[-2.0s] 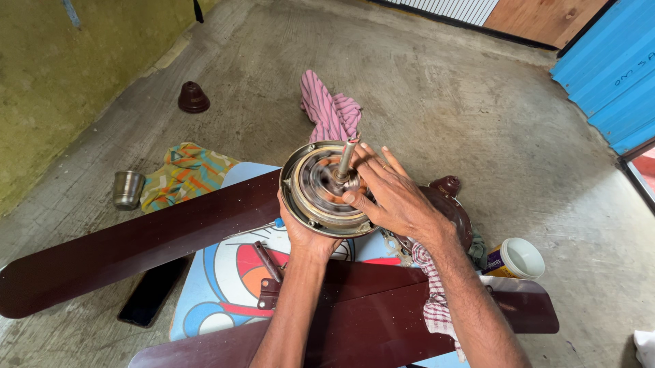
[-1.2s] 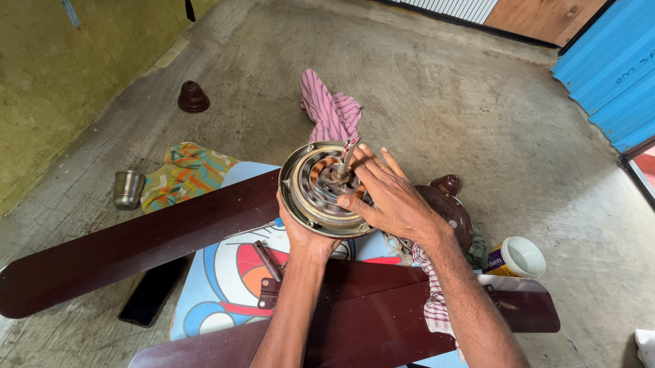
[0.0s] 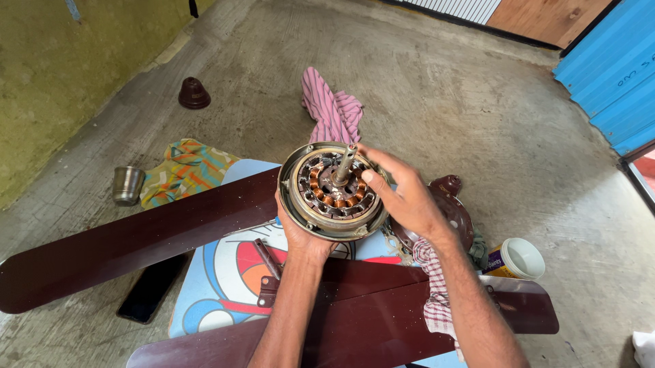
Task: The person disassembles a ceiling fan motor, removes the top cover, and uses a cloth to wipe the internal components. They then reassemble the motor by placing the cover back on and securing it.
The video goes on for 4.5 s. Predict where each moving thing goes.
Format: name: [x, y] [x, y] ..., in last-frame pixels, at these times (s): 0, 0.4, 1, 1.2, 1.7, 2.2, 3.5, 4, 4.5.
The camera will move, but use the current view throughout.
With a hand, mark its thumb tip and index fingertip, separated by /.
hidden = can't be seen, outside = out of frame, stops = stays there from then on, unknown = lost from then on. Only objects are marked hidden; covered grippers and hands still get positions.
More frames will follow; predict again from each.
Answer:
open fan motor with copper coils: [333, 191] [335, 195] [338, 192] [341, 192] [341, 193] [343, 193] [351, 192] [330, 176] [330, 173]
left hand: [283, 178]/[317, 161] [287, 182]/[318, 167] [287, 177]/[322, 163] [289, 177]/[322, 163] [288, 177]/[322, 162] [286, 177]/[329, 162] [296, 178]/[333, 163] [265, 171]/[309, 148] [267, 168]/[308, 145]
right hand: [365, 175]/[362, 147] [343, 185]/[334, 153] [327, 185]/[358, 136] [338, 175]/[369, 109] [350, 163]/[347, 162] [357, 156]/[348, 157] [352, 159]/[368, 162] [395, 206]/[395, 200] [387, 266]/[376, 255]

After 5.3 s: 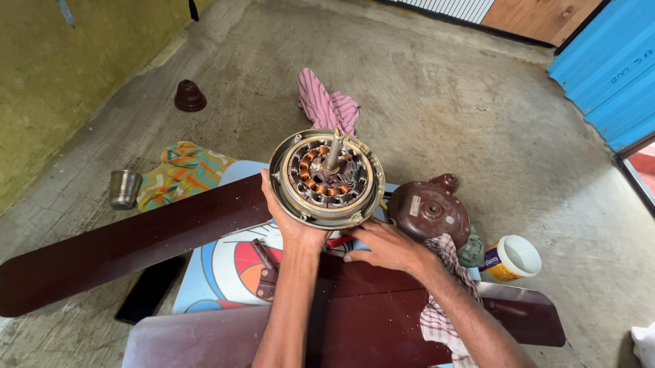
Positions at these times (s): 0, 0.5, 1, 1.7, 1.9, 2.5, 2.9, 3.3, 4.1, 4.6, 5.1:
red-handled pliers: [336, 241] [336, 241] [353, 230] [419, 192] [416, 186] [382, 140] [374, 161] [381, 161] [379, 147] [365, 165] [375, 150]
right hand: [351, 259]/[345, 233] [361, 223]/[353, 216] [371, 234]/[380, 222] [418, 197]/[410, 188] [417, 207]/[419, 171] [392, 157]/[382, 142] [376, 181]/[369, 160] [385, 176]/[378, 160] [387, 171]/[382, 149] [377, 180]/[362, 160] [382, 175]/[381, 154]

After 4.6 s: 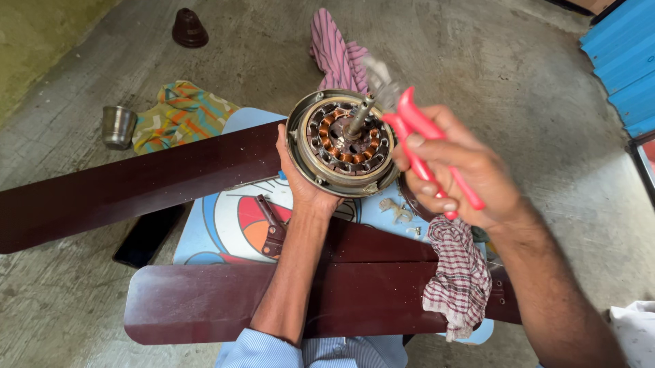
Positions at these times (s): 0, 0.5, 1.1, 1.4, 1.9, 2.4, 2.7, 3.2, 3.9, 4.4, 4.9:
red-handled pliers: [406, 125] [421, 108] [409, 123] [403, 127] [428, 105] [406, 128] [404, 127] [424, 172] [370, 191] [381, 207] [381, 207]
left hand: [280, 126]/[322, 109] [279, 128]/[320, 111] [278, 128]/[320, 111] [279, 128]/[321, 111] [281, 128]/[324, 113] [283, 127]/[324, 113] [282, 129]/[324, 113] [273, 130]/[318, 110] [266, 131]/[308, 110] [270, 132]/[313, 111] [276, 132]/[319, 115]
right hand: [417, 143]/[398, 118] [423, 138]/[422, 113] [423, 139]/[402, 112] [410, 150]/[398, 126] [433, 135]/[427, 111] [413, 148]/[400, 125] [408, 153]/[400, 128] [410, 194]/[431, 159] [366, 200]/[369, 184] [391, 142]/[400, 105] [349, 146]/[355, 93]

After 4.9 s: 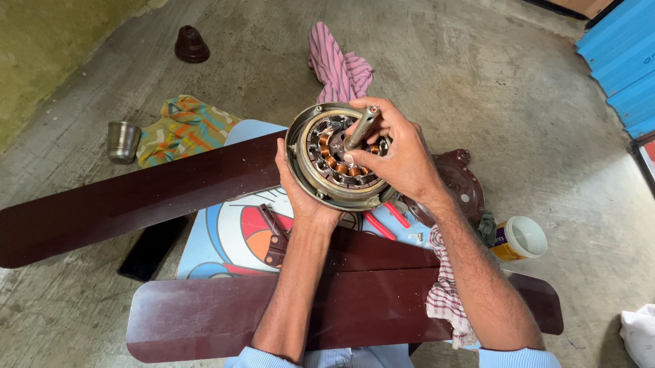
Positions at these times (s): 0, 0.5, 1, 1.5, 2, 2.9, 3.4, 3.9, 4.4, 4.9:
open fan motor with copper coils: [341, 156] [339, 157] [337, 156] [337, 155] [338, 157] [341, 160] [350, 159] [400, 158] [408, 159] [356, 161]
red-handled pliers: [379, 216] [379, 216] [379, 216] [379, 216] [379, 216] [379, 216] [379, 216] [362, 201] [350, 175] [239, 130]
left hand: [277, 143]/[318, 126] [276, 142]/[317, 126] [275, 142]/[314, 127] [274, 142]/[315, 126] [275, 144]/[316, 127] [280, 145]/[321, 129] [292, 140]/[340, 133] [340, 200]/[353, 175] [335, 178]/[345, 165] [231, 133]/[231, 143]
right hand: [348, 156]/[353, 105] [347, 156]/[352, 99] [348, 154]/[351, 97] [349, 155]/[351, 98] [350, 155]/[350, 104] [356, 151]/[350, 118] [376, 116]/[374, 117] [429, 119]/[427, 115] [438, 122]/[435, 119] [374, 133]/[373, 131]

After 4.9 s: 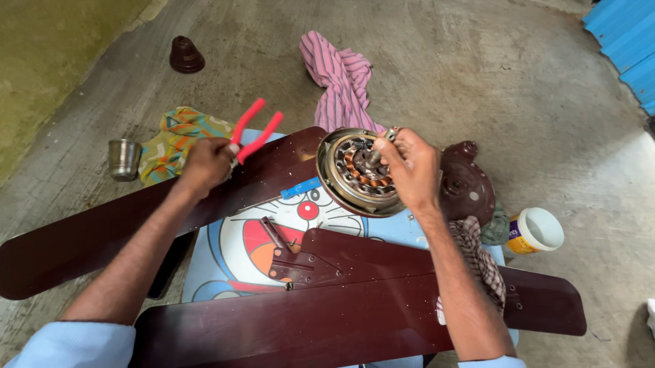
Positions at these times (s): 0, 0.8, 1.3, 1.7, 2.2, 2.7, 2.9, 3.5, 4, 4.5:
open fan motor with copper coils: [363, 172] [338, 176] [350, 178] [354, 173] [357, 149] [360, 132] [363, 130] [376, 131] [382, 131] [370, 164]
red-handled pliers: [242, 146] [263, 160] [273, 159] [275, 154] [278, 145] stops
pink striped cloth: [339, 85] [339, 85] [339, 85] [339, 85] [339, 85] [353, 81] [353, 82] [368, 86] [387, 82] [361, 65]
left hand: [235, 148]/[235, 157] [280, 185]/[247, 164] [287, 195]/[253, 161] [288, 195]/[254, 158] [313, 117]/[316, 112] [345, 138]/[350, 140] [345, 136]/[350, 137] [337, 134]/[340, 133] [343, 113]/[346, 111] [335, 161]/[346, 136]
right hand: [380, 142]/[380, 139] [350, 161]/[356, 154] [349, 173]/[358, 164] [351, 174]/[360, 165] [347, 184]/[354, 174] [348, 188]/[357, 174] [348, 188]/[357, 173] [351, 182]/[363, 167] [356, 175]/[368, 164] [359, 178]/[358, 169]

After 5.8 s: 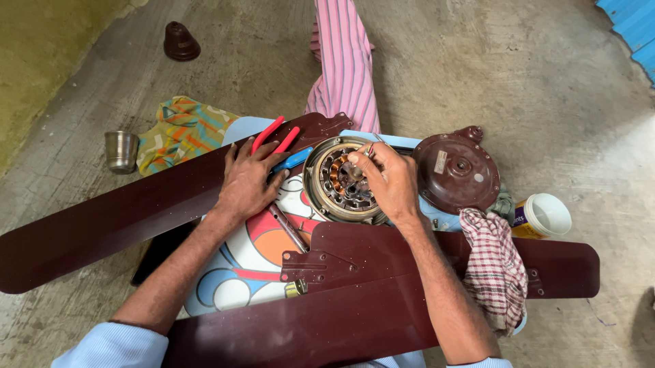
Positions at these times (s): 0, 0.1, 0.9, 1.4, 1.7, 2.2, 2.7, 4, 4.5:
open fan motor with copper coils: [347, 180] [349, 180] [362, 181] stops
round maroon motor cover: [456, 173] [456, 173] [456, 173] [451, 161] [476, 139] [359, 135] [361, 138] [364, 146] [391, 125]
left hand: [285, 175]/[284, 153] [285, 172]/[280, 154] [332, 232]/[315, 207] [320, 258]/[315, 230] [317, 250]/[321, 225] [308, 128]/[321, 129] [306, 147]/[314, 132] [321, 125]/[327, 130] [335, 95]/[352, 105]
right hand: [353, 155]/[358, 153] [350, 156]/[355, 154] [388, 162]/[394, 152] [487, 131]/[485, 144] [535, 105]/[529, 116] [424, 123]/[411, 123] [426, 148]/[425, 139] [430, 160]/[422, 152] [429, 160]/[412, 153]

